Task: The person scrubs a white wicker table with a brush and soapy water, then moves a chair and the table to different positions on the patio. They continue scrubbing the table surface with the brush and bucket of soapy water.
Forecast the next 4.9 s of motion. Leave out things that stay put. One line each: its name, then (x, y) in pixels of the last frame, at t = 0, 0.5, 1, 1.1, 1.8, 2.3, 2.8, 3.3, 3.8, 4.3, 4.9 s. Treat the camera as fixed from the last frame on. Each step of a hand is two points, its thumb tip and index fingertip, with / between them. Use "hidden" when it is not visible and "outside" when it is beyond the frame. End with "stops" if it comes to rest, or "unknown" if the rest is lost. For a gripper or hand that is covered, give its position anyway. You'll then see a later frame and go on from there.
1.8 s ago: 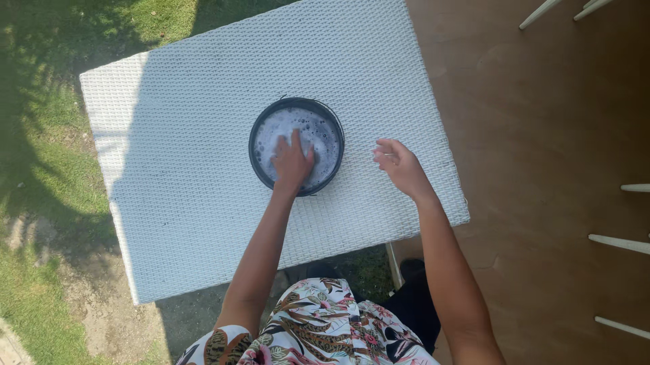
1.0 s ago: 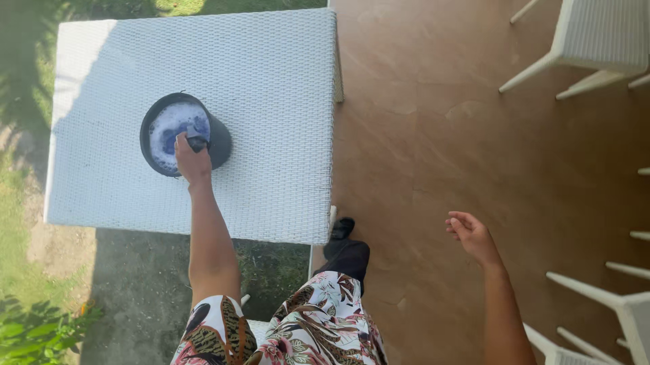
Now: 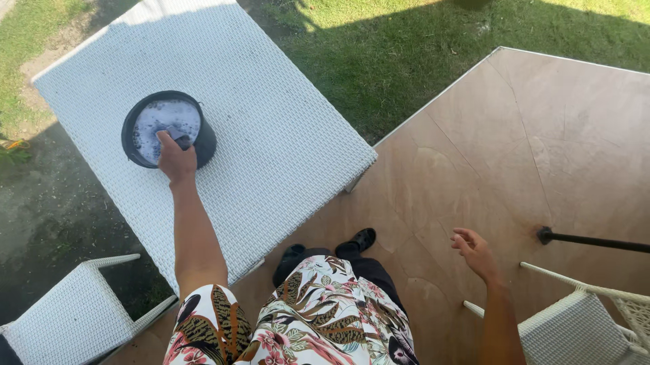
gray scrub brush: (182, 143) (184, 142) (205, 109) (201, 101) (209, 94) (175, 85) (160, 117) (85, 101) (84, 112) (90, 124) (74, 133)
left hand: (190, 145)/(166, 135) (193, 141)/(165, 140) (210, 111)/(195, 107) (214, 105)/(199, 101) (210, 91)/(198, 104) (174, 94)/(162, 108) (190, 128)/(188, 134) (142, 135)/(129, 136) (208, 162)/(203, 180) stops
right hand: (457, 235)/(454, 229) (489, 106)/(483, 106) (486, 45)/(482, 49) (483, 27)/(479, 32) (281, 9)/(274, 14) (182, 83)/(162, 96) (168, 118)/(144, 120) (86, 101)/(77, 101) (96, 109)/(65, 110) (92, 119)/(65, 118) (77, 127)/(59, 126)

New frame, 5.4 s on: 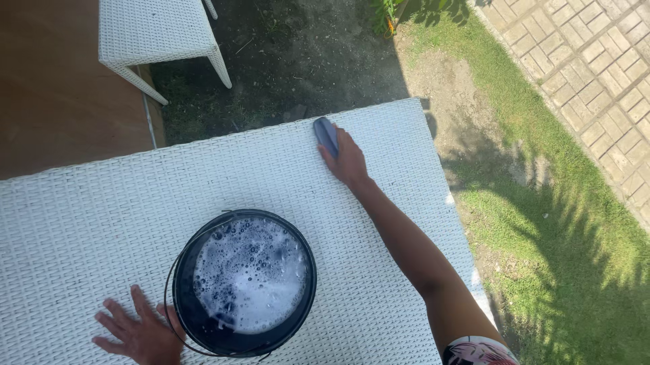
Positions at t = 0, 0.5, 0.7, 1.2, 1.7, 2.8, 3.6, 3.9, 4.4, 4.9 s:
gray scrub brush: (327, 138) (369, 134) (296, 176) (309, 163) (389, 140) (407, 150) (387, 150) (252, 276) (257, 169) (278, 134)
left hand: (164, 303)/(133, 289) (163, 301)/(136, 284) (160, 300)/(134, 283) (162, 301)/(134, 281) (173, 284)/(163, 259) (173, 260)/(163, 236) (168, 264)/(156, 240) stops
right hand: (325, 148)/(339, 127) (357, 145)/(373, 131) (305, 184)/(314, 157) (309, 174)/(321, 149) (373, 146)/(394, 136) (389, 155)/(415, 141) (367, 170)/(387, 153) (262, 292)/(260, 257) (246, 184)/(259, 153) (274, 146)/(287, 123)

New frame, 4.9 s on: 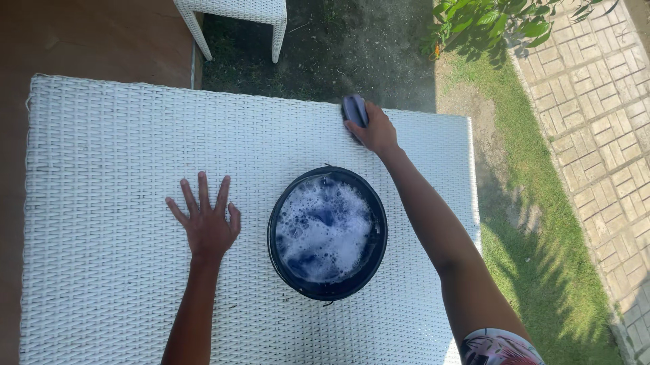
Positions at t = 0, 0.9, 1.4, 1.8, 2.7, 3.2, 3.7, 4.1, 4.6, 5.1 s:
dark plastic bucket: (327, 233) (327, 233) (327, 233) (327, 233) (327, 233) (327, 233) (354, 235) (359, 257) (368, 250) (368, 250)
gray scrub brush: (354, 116) (444, 130) (412, 154) (367, 160) (440, 157) (384, 211) (343, 229) (360, 252) (223, 139) (292, 108)
left hand: (230, 204)/(226, 178) (230, 206)/(225, 180) (232, 205)/(226, 179) (234, 205)/(226, 179) (230, 204)/(223, 178) (238, 207)/(244, 190) (320, 276)/(317, 267) (332, 303)/(322, 290) (199, 207)/(185, 183) (136, 200)/(120, 173)
right hand: (349, 125)/(365, 109) (424, 131)/(442, 126) (405, 162)/(426, 143) (364, 171)/(380, 148) (432, 161)/(450, 147) (380, 227)/(388, 195) (336, 252)/(347, 225) (351, 266)/(357, 233) (221, 153)/(240, 131) (275, 116)/(296, 107)

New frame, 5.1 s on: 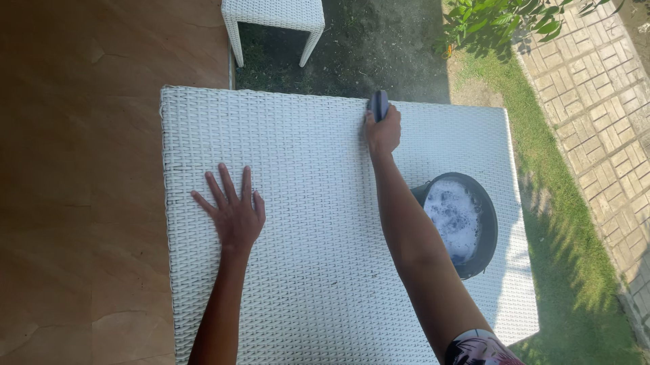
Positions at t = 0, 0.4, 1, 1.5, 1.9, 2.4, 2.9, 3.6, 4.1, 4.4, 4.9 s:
gray scrub brush: (378, 107) (366, 109) (351, 100) (254, 139) (383, 123) (320, 111) (182, 111) (419, 159) (462, 207) (366, 146) (207, 113)
left hand: (256, 194)/(244, 171) (256, 196)/(244, 171) (255, 194)/(243, 168) (256, 197)/(244, 170) (257, 193)/(243, 166) (228, 217)/(220, 190) (206, 232)/(192, 206) (205, 233)/(194, 208) stops
right hand: (362, 115)/(380, 106) (360, 120)/(379, 102) (347, 110)/(365, 92) (264, 151)/(274, 121) (366, 124)/(390, 117) (313, 121)/(332, 101) (190, 125)/(202, 93) (404, 167)/(426, 159) (450, 212)/(460, 209) (357, 146)/(362, 141) (209, 131)/(221, 96)

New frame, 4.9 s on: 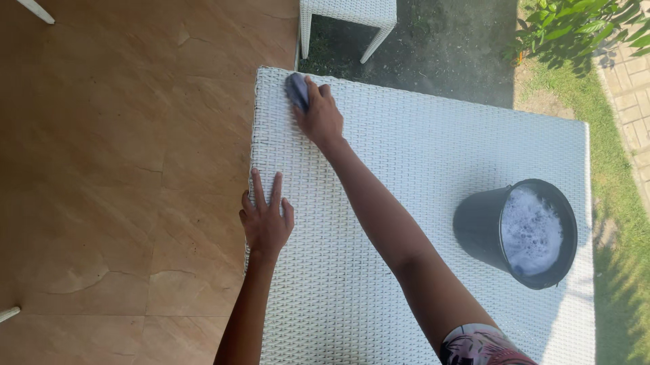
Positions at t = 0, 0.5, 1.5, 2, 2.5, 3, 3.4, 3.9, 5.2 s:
gray scrub brush: (298, 92) (343, 86) (249, 90) (388, 118) (420, 153) (357, 196) (552, 226) (527, 228) (589, 185)
left hand: (284, 200)/(279, 173) (285, 202)/(274, 175) (288, 204)/(276, 176) (287, 200)/(277, 173) (285, 198)/(270, 173) (292, 200)/(280, 177) (345, 216)/(326, 194) (454, 251)/(438, 227) (477, 245)/(463, 226)
right hand: (297, 109)/(313, 77) (332, 98)/(352, 86) (253, 101)/(261, 70) (373, 123)/(393, 107) (405, 160)/(431, 143) (356, 210)/(373, 181) (532, 232)/(562, 220) (526, 238)/(526, 221) (575, 186)/(591, 183)

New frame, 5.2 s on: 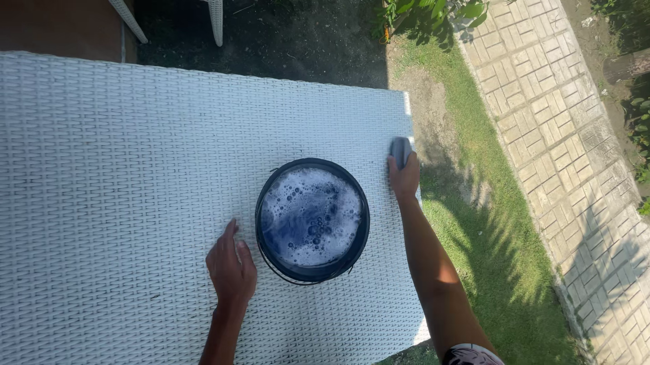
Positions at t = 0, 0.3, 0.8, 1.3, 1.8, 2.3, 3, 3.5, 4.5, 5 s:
dark plastic bucket: (313, 220) (314, 219) (253, 255) (162, 300) (191, 295) (191, 295) (191, 295) (209, 289) (221, 293) (224, 288)
gray scrub brush: (400, 154) (361, 156) (417, 157) (277, 169) (387, 144) (354, 151) (337, 157) (319, 189) (213, 278) (344, 184)
left hand: (248, 241)/(234, 220) (275, 244)/(253, 218) (200, 285)/(179, 256) (91, 323)/(59, 301) (154, 302)/(163, 263) (171, 299)/(166, 270) (126, 301)/(96, 277) (146, 285)/(125, 264) (162, 283)/(144, 265) (167, 278)/(150, 264)
right hand: (387, 157)/(403, 151) (353, 161)/(366, 154) (401, 159)/(420, 159) (278, 180)/(292, 152) (373, 150)/(394, 142) (344, 160)/(364, 145) (330, 166)/(351, 146) (319, 198)/(336, 175) (214, 298)/(227, 258) (332, 192)/(348, 181)

